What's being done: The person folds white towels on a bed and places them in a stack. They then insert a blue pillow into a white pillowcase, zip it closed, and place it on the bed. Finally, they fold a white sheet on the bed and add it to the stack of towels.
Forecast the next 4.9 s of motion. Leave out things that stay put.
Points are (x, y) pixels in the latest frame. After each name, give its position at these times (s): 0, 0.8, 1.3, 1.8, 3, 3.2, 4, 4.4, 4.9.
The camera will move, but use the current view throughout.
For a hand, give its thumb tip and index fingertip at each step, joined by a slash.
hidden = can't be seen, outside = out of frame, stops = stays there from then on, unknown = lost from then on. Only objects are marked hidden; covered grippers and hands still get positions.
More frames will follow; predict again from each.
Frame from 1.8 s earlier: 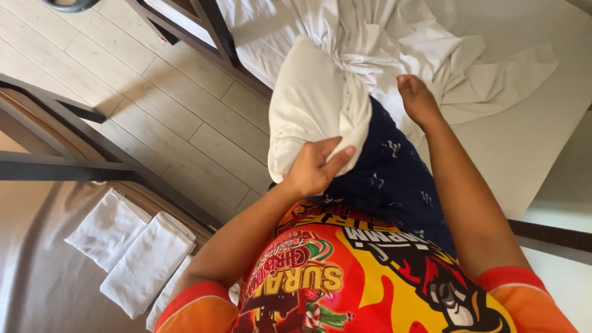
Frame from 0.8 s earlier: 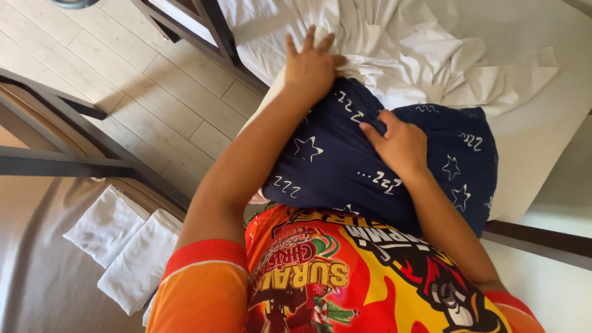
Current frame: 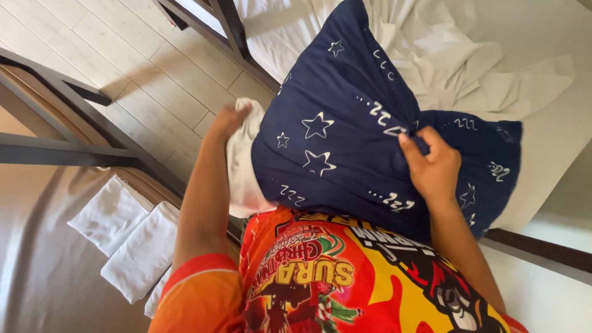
navy blue pillow with stars and Zzz print: (370, 143) (303, 134) (230, 245) outside outside stops
white zippered pillowcase: (242, 162) (260, 223) outside outside outside outside (212, 269) (203, 257) (195, 272)
left hand: (253, 105)/(245, 112) (246, 208)/(227, 195) (227, 330)/(220, 320) outside outside outside (199, 290)/(185, 272) (199, 287)/(185, 275) (166, 259)/(170, 257)
right hand: (402, 138)/(409, 145) (307, 114)/(297, 112) (99, 325)/(110, 297) unknown

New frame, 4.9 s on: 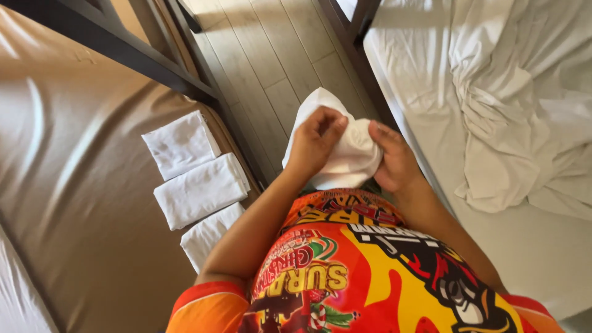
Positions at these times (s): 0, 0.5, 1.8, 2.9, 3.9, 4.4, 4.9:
white zippered pillowcase: (344, 153) (352, 144) (320, 109) (329, 125) (345, 123) (367, 131) (404, 127)
left hand: (343, 121)/(343, 123) (346, 125)/(343, 124) (295, 97)/(304, 110) (339, 122)/(323, 114) (334, 116)/(325, 96) (357, 132)/(350, 126) (352, 134)/(355, 129)
right hand: (372, 128)/(359, 126) (359, 120)/(346, 125) (339, 96)/(330, 85) (348, 117)/(337, 115) (329, 88)/(330, 80) (373, 99)/(377, 85) (447, 74)/(459, 72)

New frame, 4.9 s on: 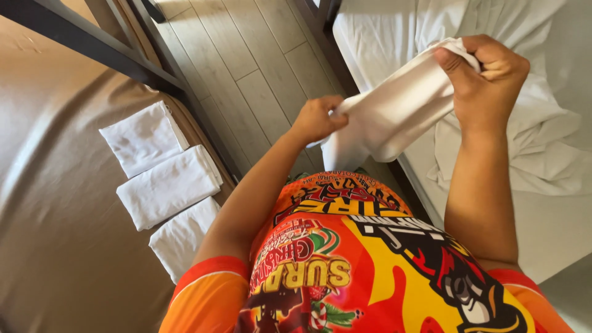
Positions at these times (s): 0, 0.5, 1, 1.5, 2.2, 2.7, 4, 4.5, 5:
white zippered pillowcase: (393, 109) (428, 90) (322, 73) (339, 93) (317, 115) (327, 114) (335, 77) (321, 101) (370, 125)
left hand: (340, 120)/(342, 114) (325, 105)/(324, 103) (320, 12)/(323, 6) (345, 133)/(329, 108) (319, 56)/(328, 42) (326, 64)/(344, 41) (215, 52)/(214, 49) (271, 73)/(270, 64) (351, 73)/(364, 91)
right hand: (436, 49)/(448, 47) (542, 19)/(559, 9) (317, 110)/(313, 107) (373, 54)/(359, 56) (341, 113)/(342, 109) (340, 66)/(336, 59) (460, 54)/(468, 40) (398, 68)/(398, 63) (376, 83)/(379, 78)

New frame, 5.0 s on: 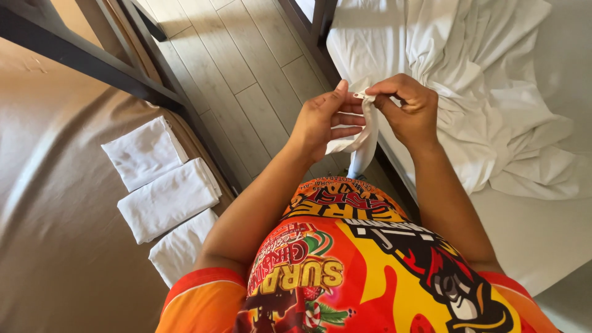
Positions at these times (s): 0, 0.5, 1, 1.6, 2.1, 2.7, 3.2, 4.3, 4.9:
white zippered pillowcase: (364, 134) (344, 136) (346, 107) (354, 101) (354, 105) (351, 99) (350, 95) (311, 132) (408, 85)
left hand: (344, 85)/(358, 101) (349, 90)/(352, 97) (345, 86)/(347, 90) (303, 92)/(307, 92) (272, 94)/(274, 95) (240, 84)/(242, 85) (212, 70)/(214, 72) (347, 104)/(336, 85) (269, 133)/(264, 132)
right hand: (368, 94)/(371, 89) (362, 98)/(366, 86) (371, 77)/(374, 71) (464, 42)/(468, 37) (481, 54)/(485, 50) (489, 73)/(493, 69) (494, 81)/(498, 75) (347, 94)/(350, 64) (538, 15)/(533, 6)

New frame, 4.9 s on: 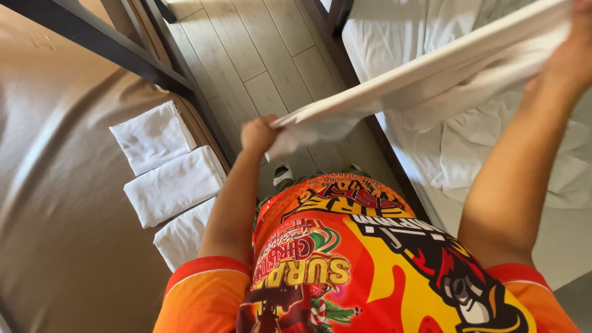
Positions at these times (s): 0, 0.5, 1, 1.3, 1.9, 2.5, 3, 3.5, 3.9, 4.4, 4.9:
white zippered pillowcase: (430, 81) (397, 100) (321, 133) (339, 120) (376, 73) (366, 92) (405, 122) (355, 171) (381, 175) (506, 120) (535, 98)
left hand: (281, 125)/(276, 125) (258, 41)/(258, 34) (351, 66)/(347, 63) (333, 105)/(323, 100) (246, 79)/(244, 72) outside (284, 128)/(292, 123) (301, 103)/(309, 106) (351, 98)/(342, 105) outside outside
right hand: (581, 9)/outside (505, 66)/(523, 51) (345, 73)/(349, 59) (369, 47)/(359, 46) (564, 2)/(561, 7) (548, 68)/(544, 71) (565, 132)/(554, 133) (473, 233)/(433, 197) (414, 243)/(416, 231) outside (587, 251)/(586, 245)

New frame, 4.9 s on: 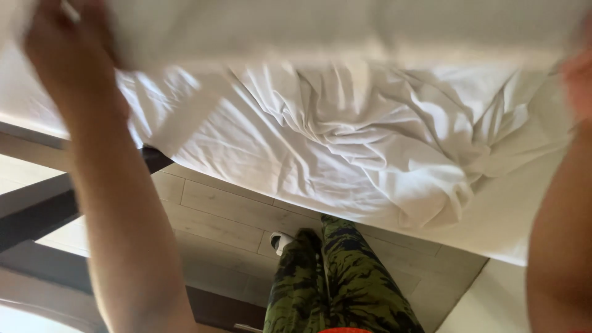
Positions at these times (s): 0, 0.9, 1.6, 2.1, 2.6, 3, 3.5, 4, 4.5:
white zippered pillowcase: (333, 28) (309, 92) (317, 138) (311, 116) (306, 115) (318, 108) (318, 101) (319, 99) (303, 97)
left hand: outside/(94, 12) (207, 45)/(198, 37) (199, 119)/(195, 110) (207, 71)/(205, 68) (380, 101)/(368, 73) (265, 71)/(256, 52) (384, 121)/(380, 101) (261, 115)/(250, 99) (237, 139)/(224, 122)
right hand: (582, 59)/(574, 54) (396, 68)/(398, 64) (450, 130)/(452, 115) (413, 63)/(417, 66) (363, 84)/(369, 65) (365, 84)/(375, 60) (374, 116)/(380, 96) (370, 122)/(375, 100) (366, 131)/(368, 109)

